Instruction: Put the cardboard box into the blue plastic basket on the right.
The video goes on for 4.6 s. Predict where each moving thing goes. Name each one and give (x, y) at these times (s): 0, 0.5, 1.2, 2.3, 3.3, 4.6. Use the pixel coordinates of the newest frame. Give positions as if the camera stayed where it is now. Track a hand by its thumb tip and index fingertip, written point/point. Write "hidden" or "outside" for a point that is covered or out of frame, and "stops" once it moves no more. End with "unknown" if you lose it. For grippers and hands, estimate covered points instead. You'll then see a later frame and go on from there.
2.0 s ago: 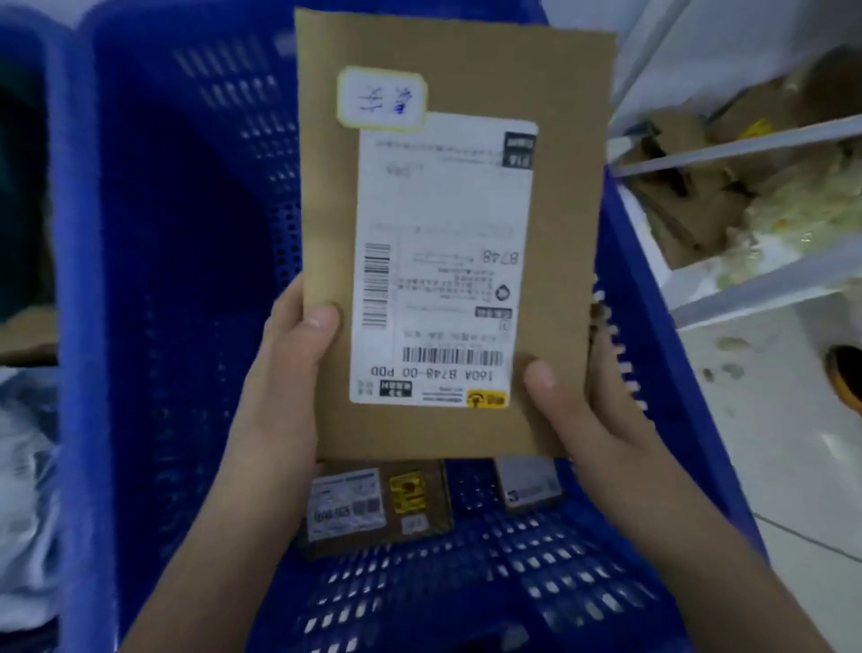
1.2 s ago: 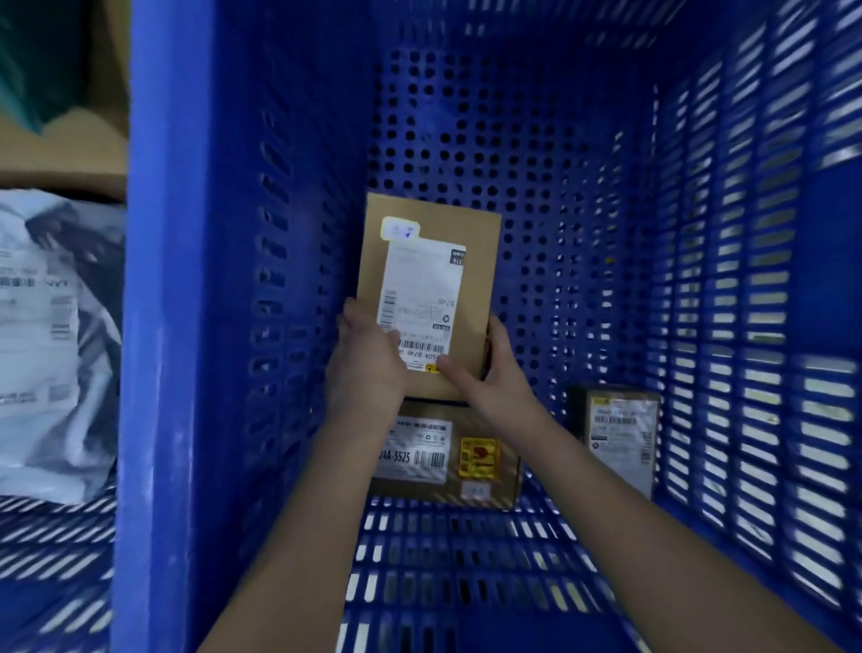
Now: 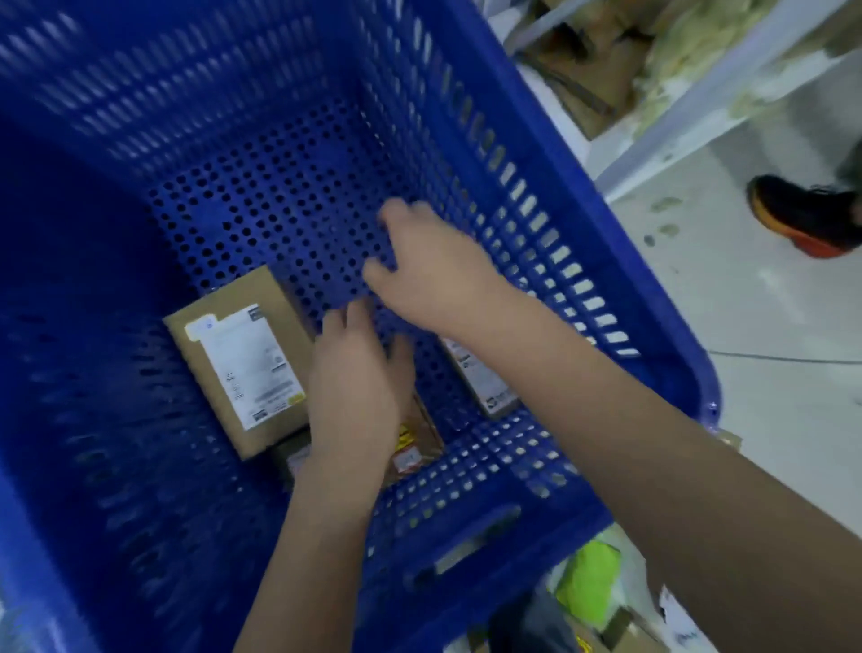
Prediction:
larger cardboard box with white shipping label: hidden hidden (794, 472) (723, 456) (824, 441) outside
left hand: (394, 330)/(382, 316) outside (745, 502)/(728, 485) (698, 462)/(677, 453) (765, 432)/(742, 416) unknown
right hand: (361, 250)/(378, 219) outside (734, 517)/(726, 529) (720, 476)/(714, 483) (820, 472)/(797, 468) outside

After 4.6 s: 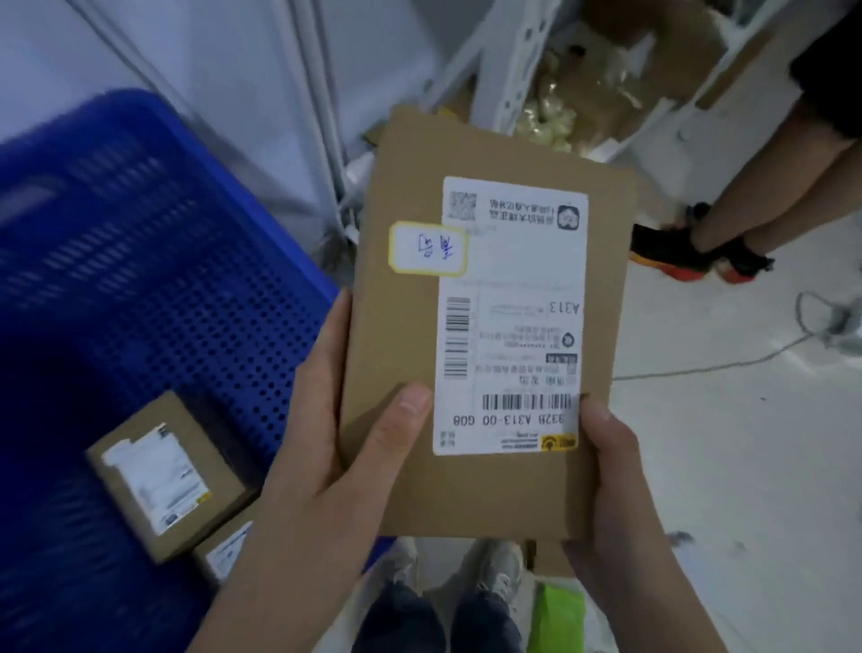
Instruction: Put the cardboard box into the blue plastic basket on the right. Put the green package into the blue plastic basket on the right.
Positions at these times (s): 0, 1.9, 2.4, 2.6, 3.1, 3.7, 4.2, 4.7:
larger cardboard box with white shipping label: (488, 330) (60, 450) (135, 450) (159, 449) stops
dark green plastic package: (526, 442) (526, 442) (526, 442) (526, 442) (526, 442) (528, 451) (518, 455) (550, 471)
left hand: (439, 366)/(333, 266) (152, 491)/(98, 486) unknown
right hand: (555, 436)/(505, 376) (139, 462)/(167, 431) unknown

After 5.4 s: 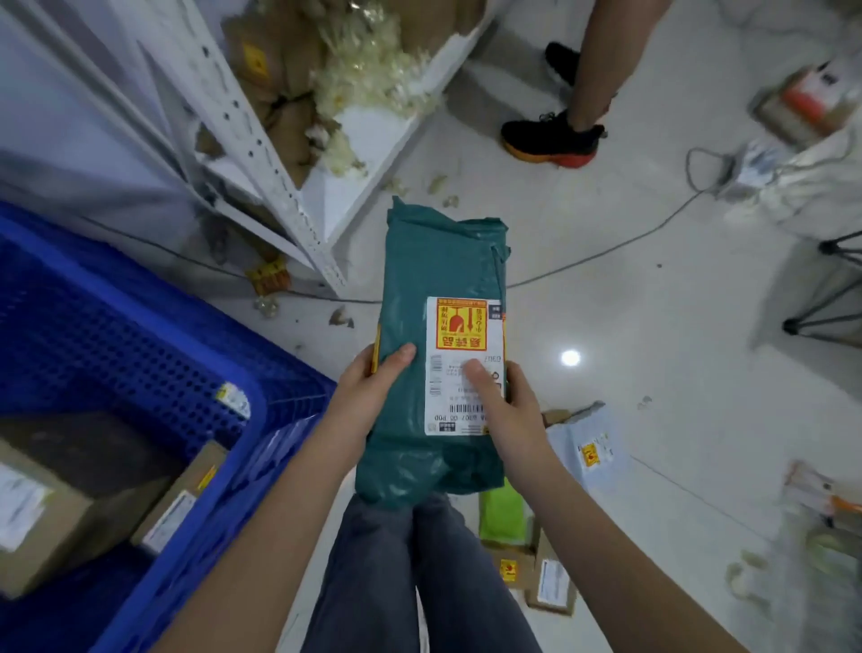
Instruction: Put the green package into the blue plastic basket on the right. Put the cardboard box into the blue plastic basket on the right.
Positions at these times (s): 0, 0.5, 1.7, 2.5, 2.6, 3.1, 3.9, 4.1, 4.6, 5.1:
dark green plastic package: (438, 353) (195, 512) outside outside stops
flat cardboard power adapter box: (491, 441) (491, 441) (491, 441) (491, 441) (491, 441) (491, 441) (507, 439) (507, 436) (494, 420) (496, 409)
left hand: (414, 344)/(412, 341) (79, 525)/(135, 502) outside (208, 446)/(199, 424) (260, 430)/(255, 406) (396, 476)/(389, 465) (482, 438)/(481, 418) (486, 437)/(484, 418) (461, 433)/(481, 408) (473, 395)/(477, 389)
right hand: (466, 363)/(472, 362) (208, 497)/(236, 472) outside/(13, 507) (319, 420)/(292, 417) (390, 434)/(372, 428) (527, 550)/(524, 552) (496, 449)/(492, 457) (493, 445)/(493, 458) (490, 429)/(481, 434) (522, 425)/(526, 428)

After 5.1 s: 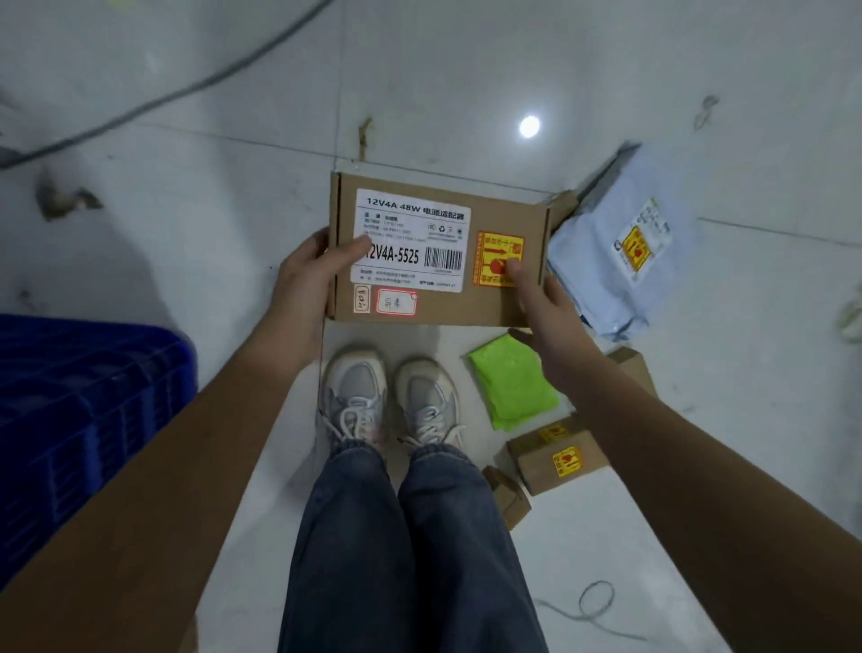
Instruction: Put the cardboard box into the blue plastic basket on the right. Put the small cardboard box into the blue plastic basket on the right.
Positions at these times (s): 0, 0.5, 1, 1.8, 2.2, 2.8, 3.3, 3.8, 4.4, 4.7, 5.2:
flat cardboard power adapter box: (439, 252) (275, 200) hidden outside outside outside outside outside stops
small cardboard box with fragile stickers: (508, 497) (508, 497) (508, 497) (508, 497) (508, 497) (508, 497) (508, 497) (508, 497) (508, 497) (508, 497) (522, 531)

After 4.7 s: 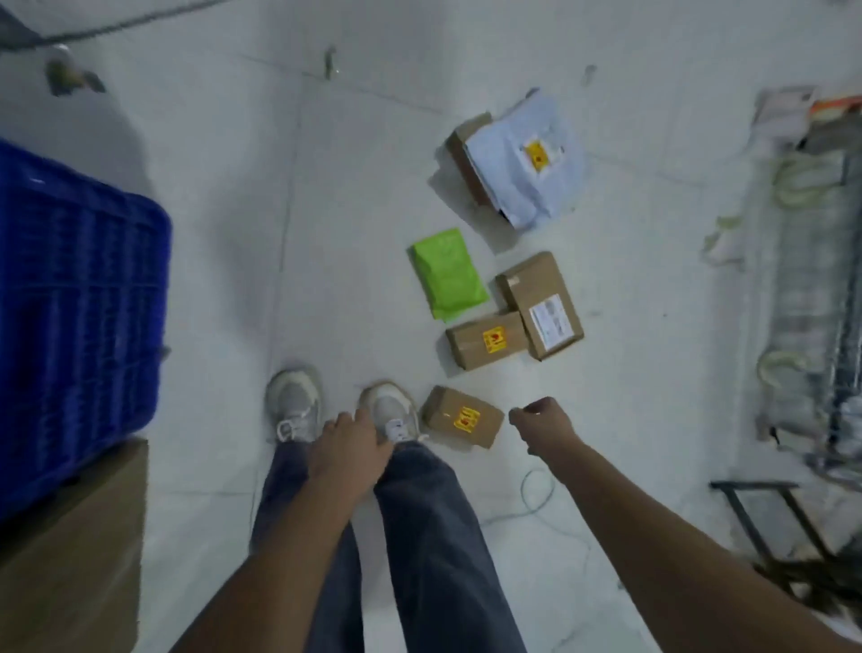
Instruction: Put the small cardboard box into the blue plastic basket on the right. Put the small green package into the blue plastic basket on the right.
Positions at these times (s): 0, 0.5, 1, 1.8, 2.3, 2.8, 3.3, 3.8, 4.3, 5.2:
small cardboard box with fragile stickers: (462, 416) (467, 418) (470, 417) (404, 341) (59, 112) hidden hidden outside outside hidden
left hand: (385, 433)/(364, 422) (444, 389)/(428, 397) (448, 381)/(438, 402) (354, 313)/(361, 309) (36, 254)/(67, 224) unknown
right hand: (509, 414)/(522, 420) (512, 410)/(507, 420) (513, 398)/(505, 411) (427, 350)/(433, 317) (168, 41)/(262, 77) unknown

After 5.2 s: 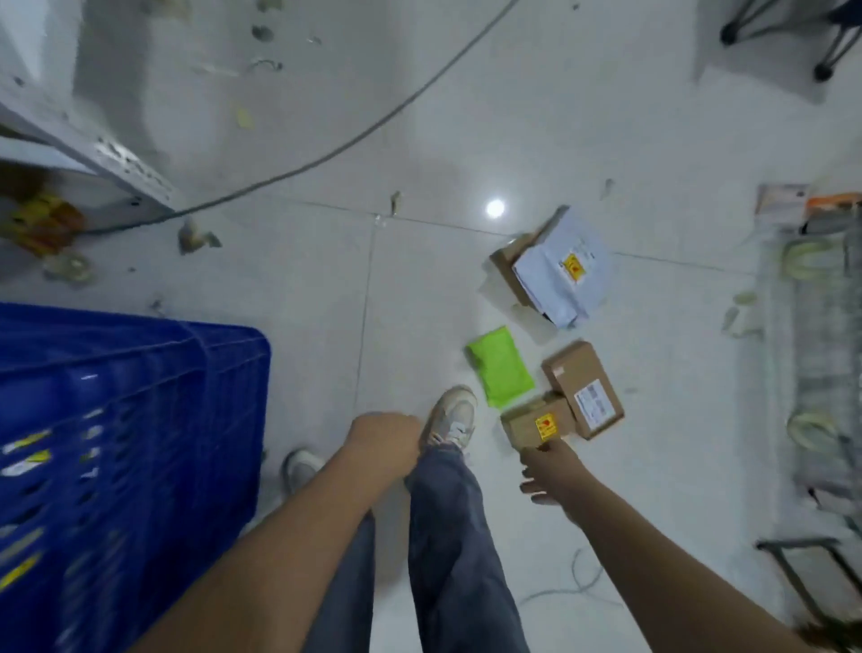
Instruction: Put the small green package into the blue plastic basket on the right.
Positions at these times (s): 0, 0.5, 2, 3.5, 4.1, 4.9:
small lime green package: (500, 366) (500, 366) (518, 358) (426, 288) hidden outside
left hand: (412, 434)/(407, 426) (479, 389)/(464, 391) (520, 378)/(512, 374) (417, 319)/(419, 309) unknown
right hand: (524, 455)/(525, 455) (555, 419)/(550, 420) (512, 362)/(504, 359) (459, 291)/(452, 272) unknown

